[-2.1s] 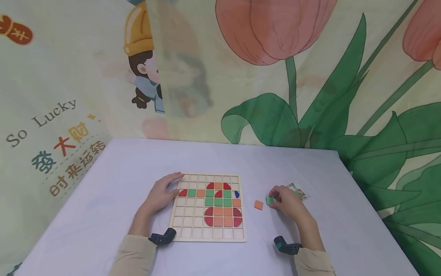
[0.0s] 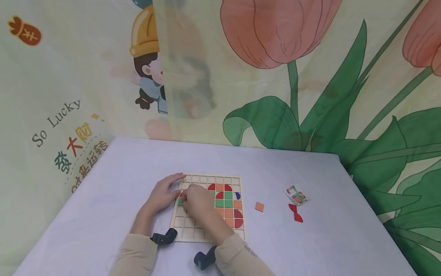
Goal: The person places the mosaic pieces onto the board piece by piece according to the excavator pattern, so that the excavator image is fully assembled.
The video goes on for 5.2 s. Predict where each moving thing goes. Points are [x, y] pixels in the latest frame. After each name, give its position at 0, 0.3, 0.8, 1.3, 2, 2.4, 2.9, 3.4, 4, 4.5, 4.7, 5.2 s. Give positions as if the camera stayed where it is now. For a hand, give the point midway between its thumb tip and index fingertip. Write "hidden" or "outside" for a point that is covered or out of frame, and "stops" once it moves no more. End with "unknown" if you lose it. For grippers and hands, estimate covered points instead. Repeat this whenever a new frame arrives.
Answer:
orange square tile: [259, 206] [259, 206] [259, 206] [259, 206] [259, 206] [259, 206] [252, 204] [203, 201] [181, 209] stops
red quarter-circle tile: [298, 218] [298, 218] [296, 215] [295, 213] [277, 211] stops
right hand: [185, 204] [200, 201] [279, 208] [292, 214] [274, 216] [268, 211] [252, 205] [203, 201] [182, 208] stops

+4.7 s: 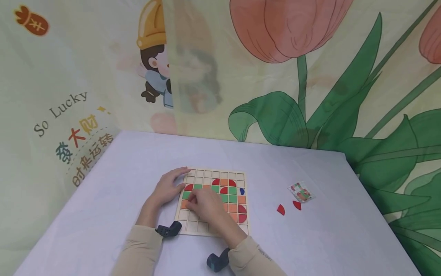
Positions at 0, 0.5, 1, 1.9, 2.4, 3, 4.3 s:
red quarter-circle tile: [280, 209] [280, 209] [280, 209] [281, 211] [274, 203] [204, 209] [188, 211]
right hand: [186, 204] [185, 204] [204, 198] [278, 214] [265, 205] [201, 212] [185, 214]

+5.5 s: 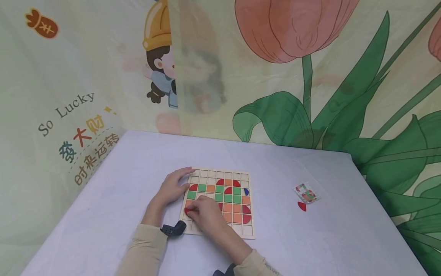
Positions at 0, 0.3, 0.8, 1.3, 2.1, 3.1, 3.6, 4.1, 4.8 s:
red quarter-circle tile: [302, 206] [302, 206] [302, 206] [302, 206] [302, 206] [302, 205] [274, 200] [222, 207] [197, 212]
right hand: [185, 212] [185, 213] [185, 214] [186, 216] [235, 197] [299, 208] [271, 200] [214, 209] [191, 213]

